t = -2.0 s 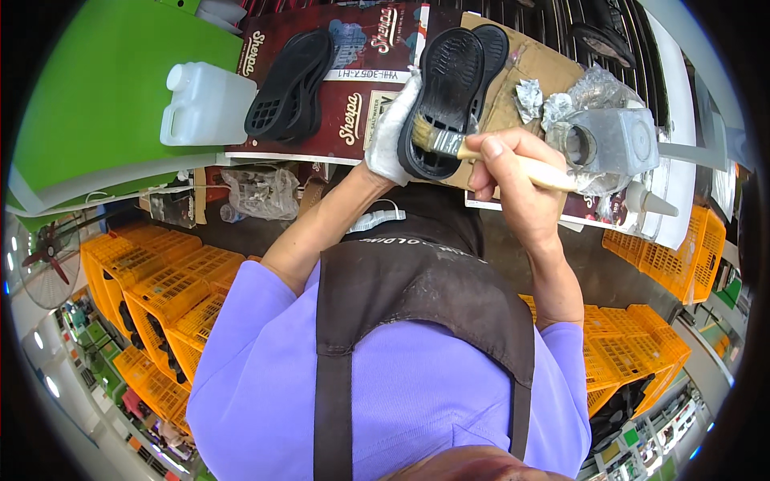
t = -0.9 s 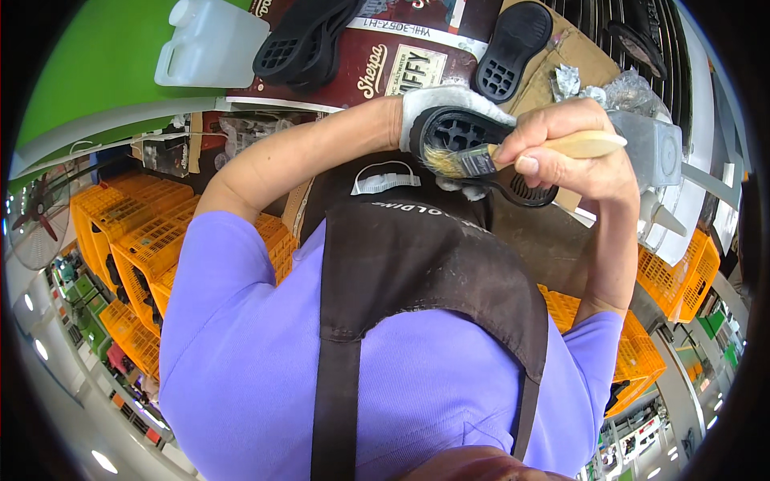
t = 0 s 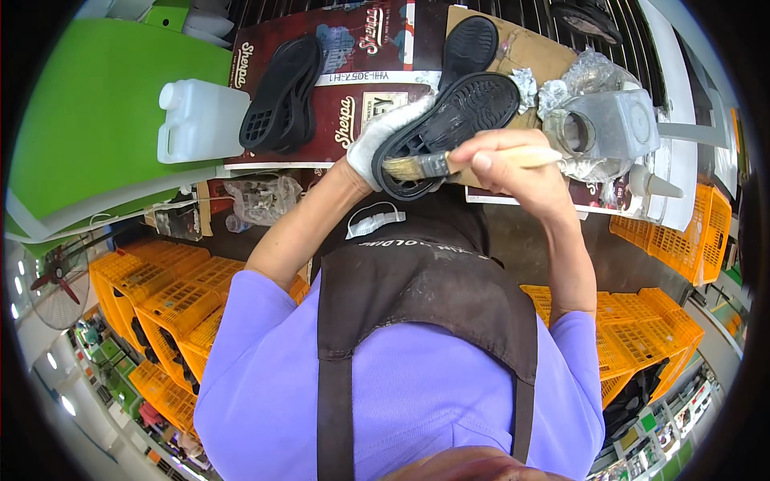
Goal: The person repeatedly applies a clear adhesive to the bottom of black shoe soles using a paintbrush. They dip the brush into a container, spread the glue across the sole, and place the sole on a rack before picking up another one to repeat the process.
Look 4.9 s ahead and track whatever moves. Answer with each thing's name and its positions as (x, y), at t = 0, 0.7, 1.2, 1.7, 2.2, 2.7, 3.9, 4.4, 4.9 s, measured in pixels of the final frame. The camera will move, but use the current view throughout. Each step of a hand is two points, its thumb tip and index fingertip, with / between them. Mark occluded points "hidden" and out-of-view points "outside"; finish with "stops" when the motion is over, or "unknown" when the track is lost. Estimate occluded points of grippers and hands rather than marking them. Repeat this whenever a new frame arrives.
wooden-handled paintbrush: (472, 160) (487, 137) (500, 104) (488, 155) (636, 192) (602, 198) (603, 191) (600, 158) (603, 158)
black shoe sole: (445, 133) (434, 119) (427, 122) (438, 115) (534, 76) hidden hidden hidden hidden
black shoe sole: (277, 93) (277, 93) (277, 93) (277, 93) (277, 93) (277, 93) (178, 79) (368, 59) (459, 104)
left hand: (418, 93)/(460, 114) (410, 107)/(443, 112) (399, 104)/(443, 113) (407, 94)/(447, 100) (487, 45)/(559, 89) unknown
right hand: (485, 156)/(468, 157) (484, 123)/(472, 135) (487, 108)/(483, 87) (479, 168)/(472, 153) (651, 203)/(640, 187) (620, 206)/(601, 186) (603, 189)/(599, 183) (594, 154)/(596, 152) (597, 147)/(595, 148)

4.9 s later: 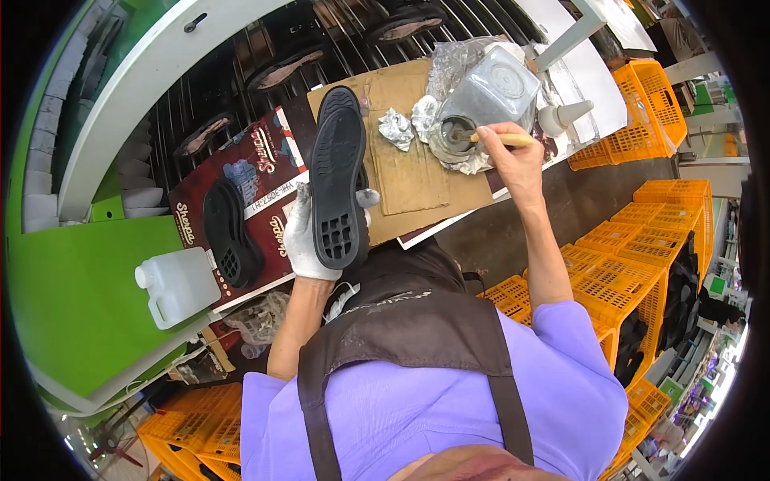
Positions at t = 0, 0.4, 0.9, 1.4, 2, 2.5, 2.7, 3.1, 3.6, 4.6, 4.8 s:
wooden-handled paintbrush: (491, 138) (485, 148) (494, 149) (501, 155) (431, 177) (399, 205) (386, 213) (370, 222) (361, 232) (382, 199) (391, 175)
black shoe sole: (338, 189) (338, 189) (326, 181) (320, 166) (337, 181) (343, 181) (343, 184) (352, 183) (376, 178) (395, 211) (393, 211)
left hand: (303, 189)/(345, 172) (338, 219)/(342, 151) (359, 198)/(334, 147) (372, 171)/(358, 144) (394, 181)/(381, 147) (398, 191)/(372, 145) (400, 188)/(356, 141) (396, 189)/(364, 155) (404, 213)/(396, 200) (396, 262)/(408, 244) (401, 265)/(409, 248)
right hand: (479, 134)/(481, 134) (477, 148)/(480, 143) (493, 162)/(487, 153) (510, 153)/(498, 146) (416, 211)/(428, 167) (389, 239)/(393, 193) (378, 249)/(380, 201) (367, 259)/(363, 210) (359, 270)/(356, 221) (377, 226)/(372, 194) (388, 192)/(383, 168)

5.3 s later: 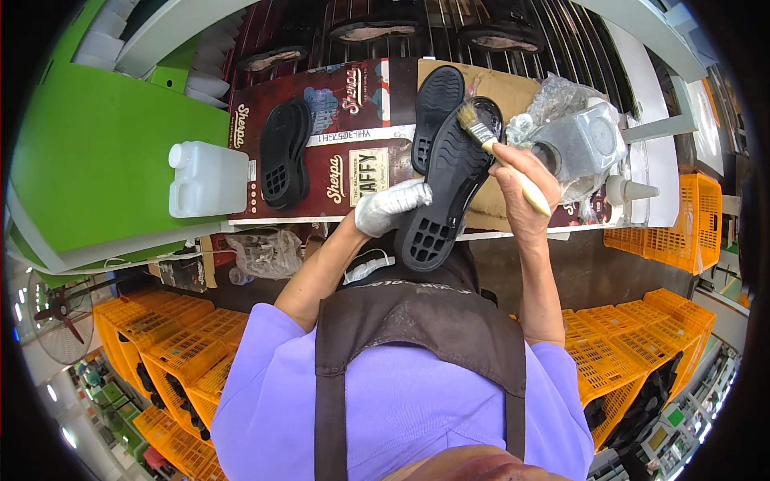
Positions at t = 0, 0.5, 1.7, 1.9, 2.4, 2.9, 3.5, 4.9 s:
wooden-handled paintbrush: (503, 156) (505, 183) (478, 186) (469, 189) (455, 203) (449, 220) (439, 224) (534, 167)
black shoe sole: (451, 185) (444, 177) (435, 175) (432, 166) (428, 157) (431, 170) (438, 202) (420, 167)
left hand: (426, 189)/(458, 191) (407, 167)/(452, 178) (398, 143)/(441, 152) (391, 128)/(442, 142) (379, 119)/(441, 137) (403, 115)/(451, 136) (434, 153)/(454, 194) (393, 134)/(434, 149)
right hand: (491, 169)/(498, 148) (520, 211)/(505, 179) (469, 200)/(472, 178) (460, 202)/(463, 182) (448, 219)/(449, 197) (444, 243)/(443, 216) (441, 255)/(433, 220) (551, 177)/(536, 158)

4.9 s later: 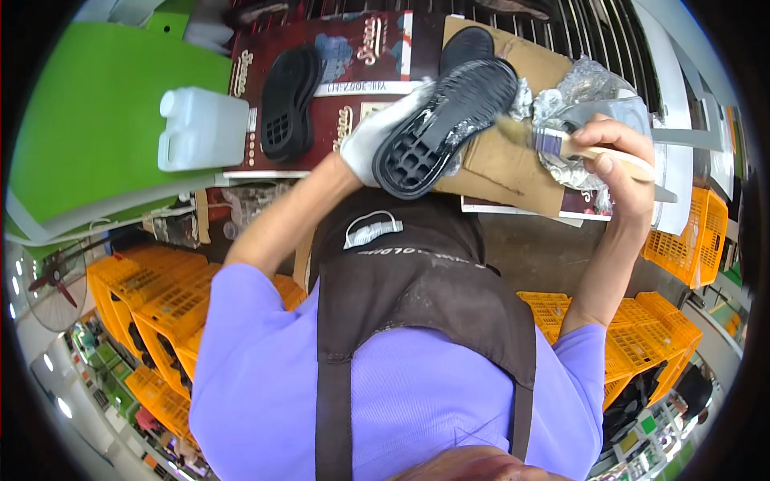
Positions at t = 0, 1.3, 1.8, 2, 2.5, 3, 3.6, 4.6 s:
wooden-handled paintbrush: (575, 148) (528, 144) (474, 199) (515, 126) (506, 160) (528, 116) (465, 220) (479, 190)
black shoe sole: (444, 127) (452, 126) (436, 125) (446, 137) (440, 131) (447, 126) (427, 112) (434, 109)
left hand: (418, 87)/(461, 110) (430, 126)/(460, 140) (397, 105)/(447, 121) (405, 111)/(460, 130) (400, 102)/(452, 125) (406, 113)/(452, 132) (390, 92)/(442, 107) (396, 89)/(444, 97)
right hand: (593, 163)/(579, 139) (514, 142)/(517, 133) (470, 217)/(463, 201) (517, 132)/(502, 123) (502, 171)/(497, 158) (519, 120)/(515, 107) (458, 231)/(451, 218) (475, 203)/(468, 192)

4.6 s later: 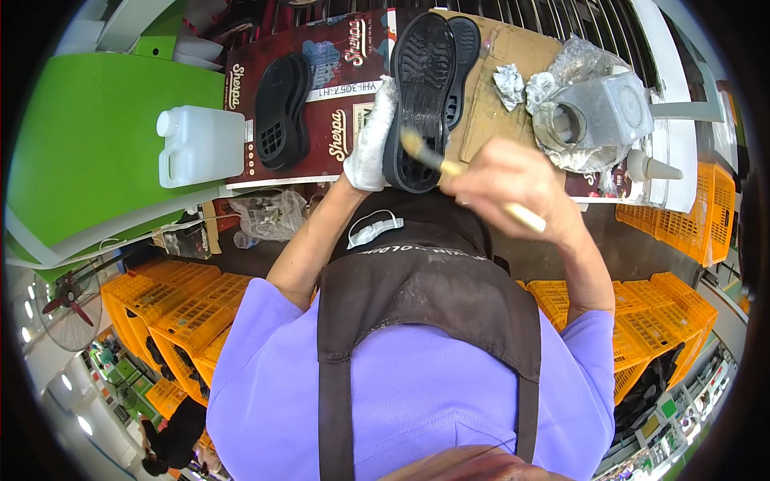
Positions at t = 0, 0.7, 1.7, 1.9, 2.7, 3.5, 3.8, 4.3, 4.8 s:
wooden-handled paintbrush: (469, 182) (532, 158) (411, 184) (403, 184) (462, 128) (500, 110) (481, 123) (482, 163) (568, 137)
black shoe sole: (421, 103) (373, 112) (416, 136) (422, 137) (442, 166) (414, 110) (428, 116) (423, 115) (423, 110)
left hand: (380, 88)/(431, 91) (445, 133)/(419, 72) (447, 162)/(454, 132) (451, 169)/(459, 140) (444, 234)/(477, 186) (366, 90)/(434, 103) (374, 92)/(440, 103) (386, 92)/(439, 87) (378, 94)/(433, 97)
right hand: (467, 195)/(458, 185) (536, 177)/(535, 148) (378, 206)/(396, 171) (372, 205)/(386, 176) (452, 130)/(444, 129) (504, 105)/(486, 100) (479, 115)/(462, 118) (481, 155)/(466, 165) (591, 140)/(575, 134)

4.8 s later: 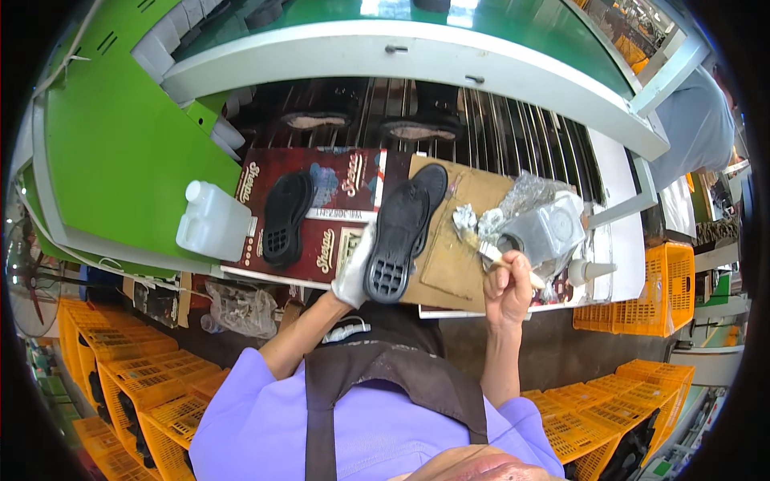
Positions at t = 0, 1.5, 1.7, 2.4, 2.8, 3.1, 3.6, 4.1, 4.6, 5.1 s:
wooden-handled paintbrush: (503, 259) (534, 265) (520, 258) (535, 275) (521, 279) (542, 275) (508, 269) (493, 266) (465, 270) (449, 273)
black shoe sole: (396, 240) (426, 187) stops
black shoe sole: (284, 218) (287, 208) (265, 176) (380, 219) (393, 223) (401, 214) (424, 225) (427, 236) (430, 238) (434, 242)
left hand: (366, 224)/(405, 231) (290, 225)/(258, 198) (274, 212)/(246, 182) (360, 211)/(390, 201) (402, 248)/(401, 194) (427, 242)/(437, 210) (475, 250)/(476, 210) (471, 258)/(475, 211) (451, 251)/(461, 209) (456, 279)/(459, 248)
right hand: (521, 258)/(508, 256) (532, 255)/(531, 257) (514, 251)/(516, 253) (528, 264)/(527, 268) (517, 285)/(515, 277) (541, 279)/(538, 274) (495, 289)/(512, 264) (470, 281)/(494, 253) (444, 287)/(466, 256) (428, 293)/(447, 258)

